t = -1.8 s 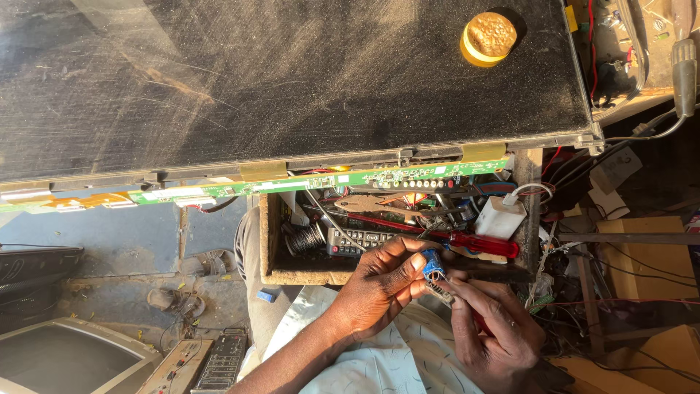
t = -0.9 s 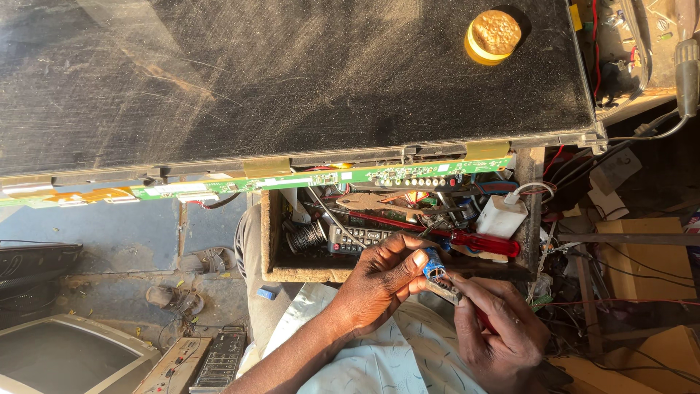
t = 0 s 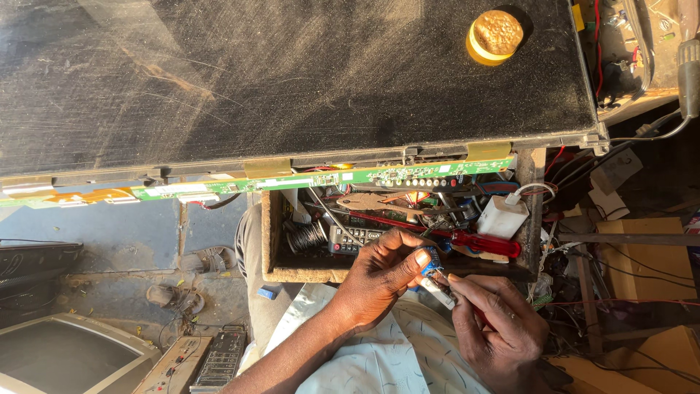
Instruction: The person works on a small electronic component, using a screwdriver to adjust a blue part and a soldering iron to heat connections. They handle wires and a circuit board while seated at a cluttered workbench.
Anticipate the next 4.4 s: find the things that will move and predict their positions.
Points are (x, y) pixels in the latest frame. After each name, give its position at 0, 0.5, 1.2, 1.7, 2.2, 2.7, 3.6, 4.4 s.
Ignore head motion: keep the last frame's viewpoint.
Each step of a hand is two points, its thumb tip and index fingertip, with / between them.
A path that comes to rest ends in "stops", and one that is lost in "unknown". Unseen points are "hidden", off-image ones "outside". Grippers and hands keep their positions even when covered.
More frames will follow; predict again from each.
blue component with small attached circuit board: (432, 266) (429, 266) (432, 266) (425, 262) (428, 267) (445, 289) (441, 269) (437, 276)
small red-handled screwdriver: (457, 292) (456, 293) (454, 293) (468, 306) (457, 296) (473, 261) (489, 303) (479, 319)
left hand: (421, 258)/(428, 251) (423, 258)/(426, 254) (434, 271)/(437, 263) (428, 262)/(429, 255) (422, 257)/(433, 243) (442, 277)/(459, 277) (438, 276)/(449, 250) (443, 278)/(450, 252)
right hand: (461, 292)/(458, 272) (455, 294)/(458, 272) (455, 297)/(460, 278) (453, 291)/(450, 271) (441, 290)/(450, 274) (479, 271)/(475, 267) (452, 286)/(470, 271) (446, 287)/(470, 299)

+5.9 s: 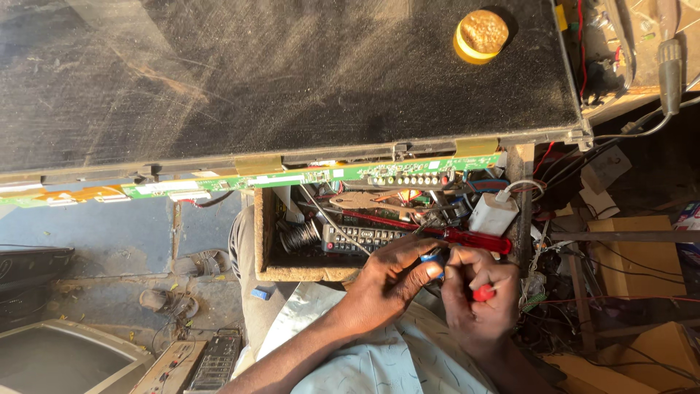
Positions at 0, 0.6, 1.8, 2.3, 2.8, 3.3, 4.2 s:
blue component with small attached circuit board: (433, 263) (436, 270) (421, 249) (423, 250) stops
small red-handled screwdriver: (482, 293) (489, 294) (467, 287) (462, 293) (463, 295) (466, 296) (458, 293)
left hand: (443, 271)/(457, 249) (430, 278)/(443, 252) (417, 255)/(425, 219) (418, 258)/(425, 219) (418, 258)/(426, 219) (418, 256)/(430, 221) (419, 259)/(433, 232)
right hand: (452, 271)/(475, 277) (453, 274)/(476, 281) (455, 281)/(466, 257) (442, 282)/(451, 261) stops

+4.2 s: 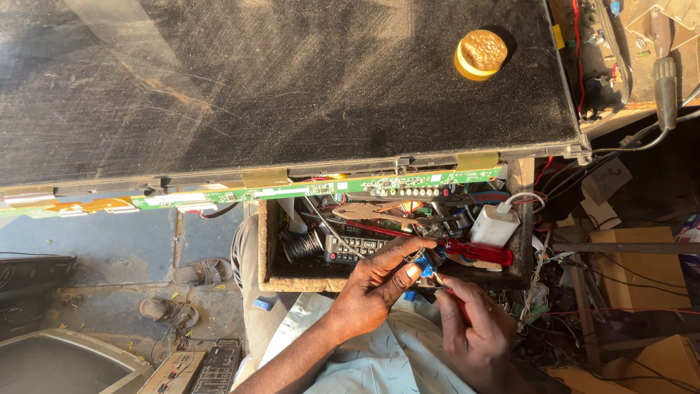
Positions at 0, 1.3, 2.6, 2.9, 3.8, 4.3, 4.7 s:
blue component with small attached circuit board: (424, 266) (423, 277) (422, 279) (424, 283) (426, 283) (428, 281) (439, 266)
small red-handled screwdriver: (458, 304) (447, 292) (466, 295) (469, 292) (480, 298) (479, 297) (484, 293)
left hand: (419, 271)/(433, 244) (432, 299)/(442, 257) (427, 296)/(438, 265) (424, 297)/(439, 275) (420, 287)/(438, 265) (425, 280)/(445, 274) (429, 277)/(435, 254)
right hand: (443, 293)/(449, 277) (455, 300)/(451, 299) (439, 286)/(445, 284) (446, 284)/(445, 283) (448, 292)/(460, 275) (451, 291)/(475, 280) (453, 283)/(480, 282)

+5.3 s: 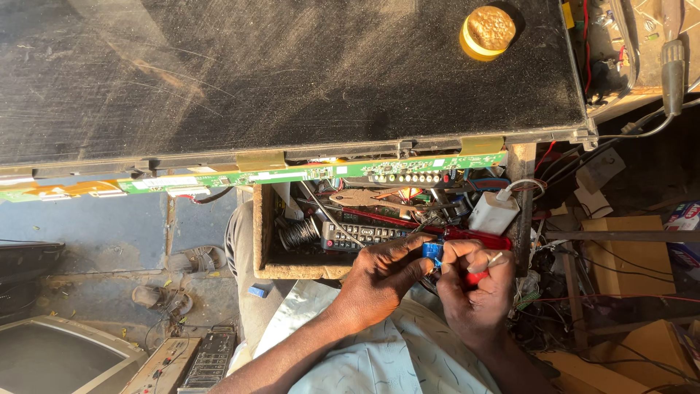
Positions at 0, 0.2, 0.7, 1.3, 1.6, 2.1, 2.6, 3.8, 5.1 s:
blue component with small attached circuit board: (432, 254) (432, 252) (427, 250) (430, 250) (428, 254) (423, 248) (421, 247) (423, 251) (440, 273)
small red-handled screwdriver: (476, 277) (476, 274) (482, 276) (479, 270) (487, 274) (482, 285) (470, 290) (479, 276) (489, 279)
left hand: (427, 265)/(434, 246) (428, 264)/(438, 247) (425, 261)/(429, 239) (423, 258)/(431, 240) (418, 257)/(428, 239) (409, 251)/(420, 233) (402, 246)/(414, 231) (407, 246)/(423, 233) (431, 285)/(428, 266)
right hand: (448, 268)/(473, 264) (447, 268)/(473, 261) (440, 266)/(464, 251) (446, 263)/(463, 250) (454, 263)/(470, 251) (438, 284)/(458, 261) (430, 281)/(443, 267) (440, 267)/(450, 246) (466, 271)/(467, 258)

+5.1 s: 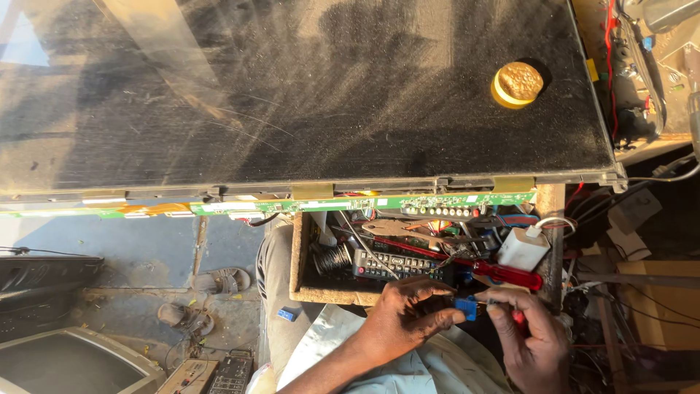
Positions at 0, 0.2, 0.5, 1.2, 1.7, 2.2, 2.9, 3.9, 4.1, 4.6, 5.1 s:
blue component with small attached circuit board: (467, 309) (494, 292) (538, 278) (448, 313) (461, 281) (438, 269) (413, 256) (410, 245) stops
small red-handled screwdriver: (517, 317) (550, 313) (595, 311) (488, 333) (508, 282) hidden hidden hidden hidden hidden hidden
coil of copper wire: hidden hidden hidden hidden hidden hidden hidden (449, 280) (463, 289) (458, 289) (441, 280)
left hand: (459, 320)/(456, 300) (429, 308)/(427, 297) (370, 277)/(368, 272) (448, 334)/(463, 299) (442, 302)/(453, 272) (414, 283)/(432, 247) (412, 264)/(406, 238) (453, 278)/(460, 265) (462, 289)/(469, 270) (459, 294)/(466, 277) (438, 281)/(440, 267)
right hand: (494, 308)/(494, 295) (527, 295)/(532, 283) (572, 285)/(578, 278) (456, 325)/(458, 312) (499, 286)/(503, 261) (523, 246)/(528, 226) (526, 201)/(518, 205) (462, 300)/(464, 276) (475, 296)/(485, 270) (489, 293)/(492, 275) (514, 298)/(528, 268)

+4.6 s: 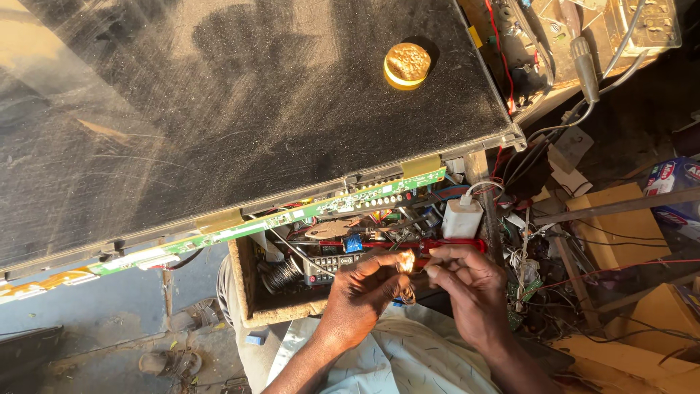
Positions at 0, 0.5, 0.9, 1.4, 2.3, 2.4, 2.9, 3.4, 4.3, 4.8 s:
coil of copper wire: (406, 275) (386, 271) (392, 275) (386, 263) (401, 260) (395, 253) (417, 287) (415, 278) (423, 264) (418, 270)
left hand: (406, 280)/(409, 261) (382, 273)/(382, 258) (392, 278)/(392, 263) (401, 277)/(396, 267) (384, 280)/(399, 276) (377, 269)/(387, 256) (399, 288)/(404, 299) (396, 280)/(418, 275) (391, 289)/(393, 255) (397, 288)/(387, 257)
right hand: (437, 270)/(436, 252) (454, 271)/(460, 240) (418, 276)/(419, 268) (447, 264)/(448, 261) (486, 239)/(483, 239) (485, 252)/(480, 253) (481, 243)/(479, 238) (484, 227)/(485, 225) (453, 256)/(451, 222) (434, 274)/(456, 216)

